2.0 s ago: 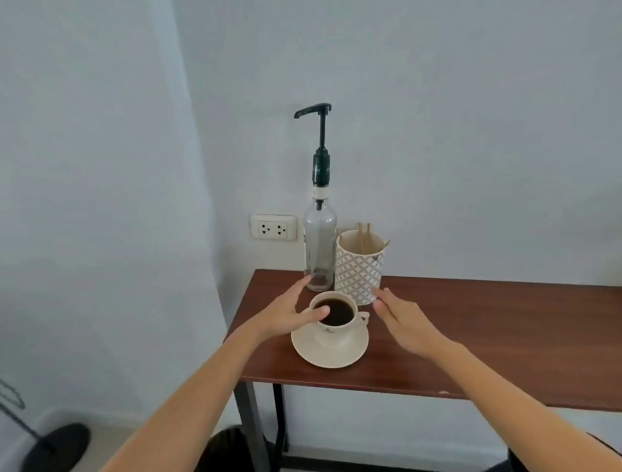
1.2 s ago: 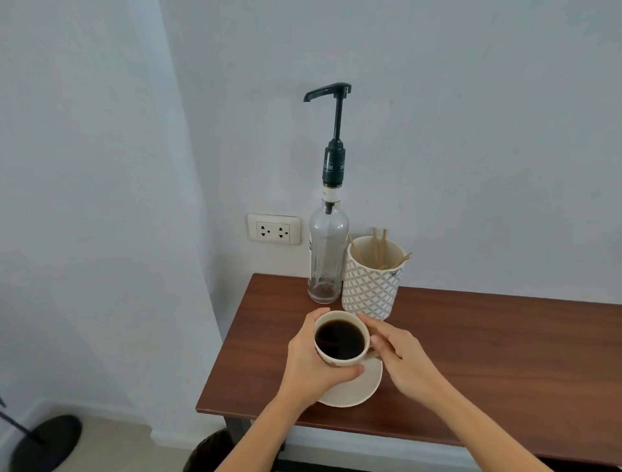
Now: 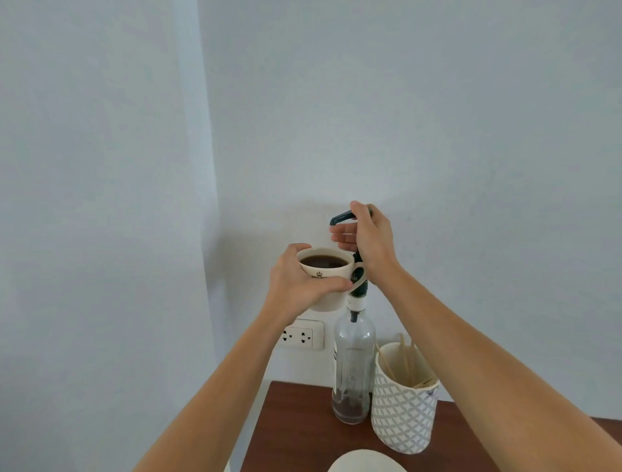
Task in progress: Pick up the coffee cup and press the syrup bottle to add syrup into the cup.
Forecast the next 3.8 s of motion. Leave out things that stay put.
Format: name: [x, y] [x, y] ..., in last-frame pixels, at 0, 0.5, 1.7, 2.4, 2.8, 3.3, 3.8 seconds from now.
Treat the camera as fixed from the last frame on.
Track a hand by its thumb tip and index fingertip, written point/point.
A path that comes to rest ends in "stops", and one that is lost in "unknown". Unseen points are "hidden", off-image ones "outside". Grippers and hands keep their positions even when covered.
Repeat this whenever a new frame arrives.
right hand: [354, 205]/[346, 219] [351, 203]/[344, 218] [356, 213]/[345, 222] [356, 216]/[346, 226] [356, 218]/[345, 228] [355, 214]/[346, 224] [357, 212]/[349, 225]

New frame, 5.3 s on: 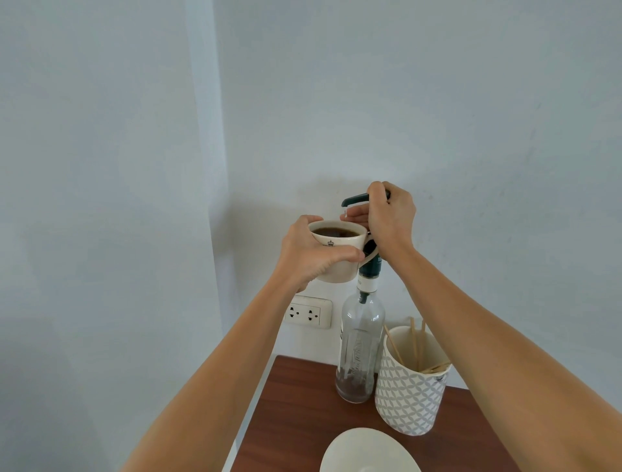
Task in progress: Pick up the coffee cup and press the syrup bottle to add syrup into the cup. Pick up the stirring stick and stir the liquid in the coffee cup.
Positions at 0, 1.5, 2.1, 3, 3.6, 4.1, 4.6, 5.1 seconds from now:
white coffee cup: [336, 249] [362, 344] [377, 455] outside stops
wooden stirring stick: hidden hidden hidden [441, 367] [436, 349] [416, 451] [392, 445] [390, 448]
left hand: [367, 254]/[329, 221] [395, 376]/[354, 312] outside/[369, 416] outside/[366, 426] outside/[368, 426] outside/[370, 429] outside/[368, 427] outside/[363, 426]
right hand: [373, 194]/[362, 207] [402, 329]/[386, 351] [417, 447]/[398, 454] [446, 376]/[442, 347] [440, 322]/[458, 331] [423, 395]/[436, 404] [387, 427]/[384, 443] [392, 425]/[387, 444]

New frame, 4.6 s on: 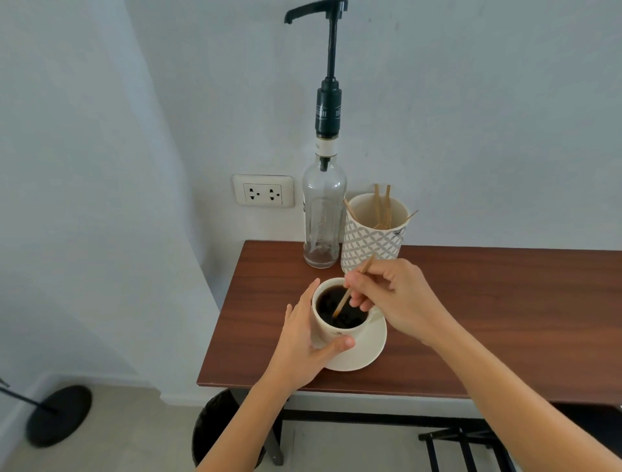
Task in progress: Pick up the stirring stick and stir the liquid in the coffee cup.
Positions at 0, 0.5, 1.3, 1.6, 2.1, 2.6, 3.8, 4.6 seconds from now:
wooden stirring stick: [353, 286] [352, 288] [356, 286] [374, 277] [359, 284] [351, 278] stops
right hand: [348, 273]/[347, 286] [353, 271]/[349, 286] [351, 269]/[354, 289] [367, 259]/[371, 280] [355, 269]/[354, 289] [349, 266]/[347, 282] [350, 263]/[348, 277] [348, 260]/[346, 275]

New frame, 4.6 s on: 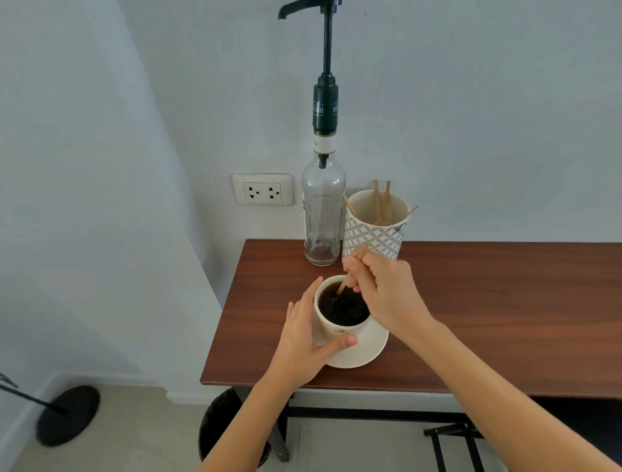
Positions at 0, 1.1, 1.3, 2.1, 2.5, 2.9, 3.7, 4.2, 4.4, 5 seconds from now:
wooden stirring stick: [352, 271] [358, 280] [370, 263] [372, 265] [371, 269] [370, 271] [358, 278] [346, 293] [358, 312] [229, 308]
left hand: [360, 334]/[329, 276] [360, 333]/[331, 276] [362, 334]/[333, 276] [362, 333]/[332, 276] [361, 335]/[332, 276] [361, 336]/[335, 279] [356, 333]/[322, 277] [356, 332]/[325, 279] [358, 338]/[320, 276] [167, 285]/[165, 263]
right hand: [348, 257]/[346, 272] [354, 263]/[354, 283] [362, 251]/[364, 269] [363, 250]/[368, 269] [362, 252]/[369, 272] [365, 252]/[373, 274] [374, 260]/[373, 284] [372, 265]/[364, 283] [397, 262]/[384, 276] [355, 250]/[323, 265]

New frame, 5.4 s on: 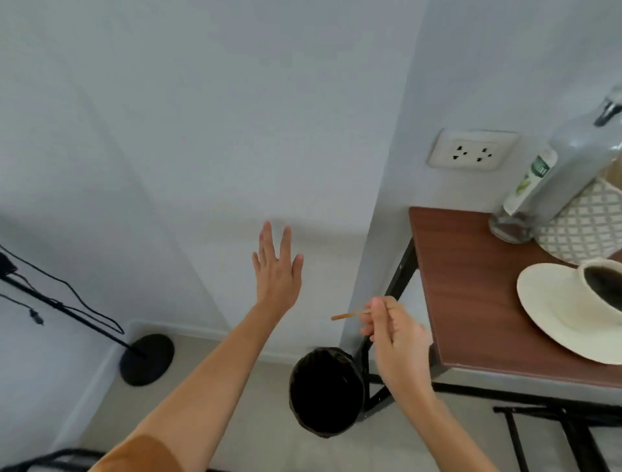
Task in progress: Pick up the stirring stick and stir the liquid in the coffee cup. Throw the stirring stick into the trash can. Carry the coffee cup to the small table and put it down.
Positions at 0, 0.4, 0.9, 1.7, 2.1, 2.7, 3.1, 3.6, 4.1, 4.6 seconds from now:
white coffee cup: [597, 294] [597, 294] [597, 294] [597, 294] [597, 294] outside outside outside outside hidden
white saucer: [577, 312] [577, 312] [577, 312] [577, 312] [577, 312] [589, 354] [608, 392] outside outside hidden
wooden stirring stick: [364, 312] [330, 346] [313, 399] hidden hidden hidden hidden hidden hidden hidden
left hand: [298, 255]/[285, 232] [298, 256]/[288, 230] [329, 237]/[311, 207] [600, 345]/[529, 278] [591, 344]/[525, 278] outside/[547, 311] outside/[571, 356] outside unknown
right hand: [379, 300]/[362, 311] [348, 333]/[342, 341] [378, 277]/[370, 276] outside outside outside outside outside/[616, 424] outside unknown

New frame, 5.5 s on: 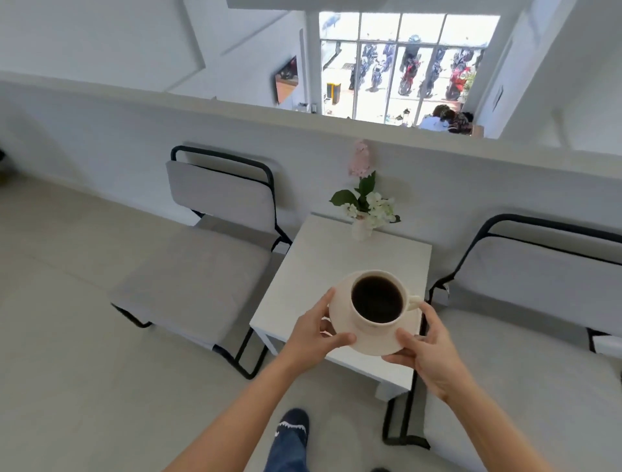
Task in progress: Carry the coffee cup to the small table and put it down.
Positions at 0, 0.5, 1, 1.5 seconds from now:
white coffee cup: [377, 302] [338, 280] [335, 302] [335, 308]
white saucer: [373, 314] [336, 288] [334, 309] [334, 314]
left hand: [356, 335]/[335, 285] [322, 299]/[314, 266] [324, 319]/[316, 293] [324, 324]/[316, 299]
right hand: [396, 334]/[408, 299] [346, 298]/[362, 279] [343, 318]/[355, 303] [343, 322]/[353, 308]

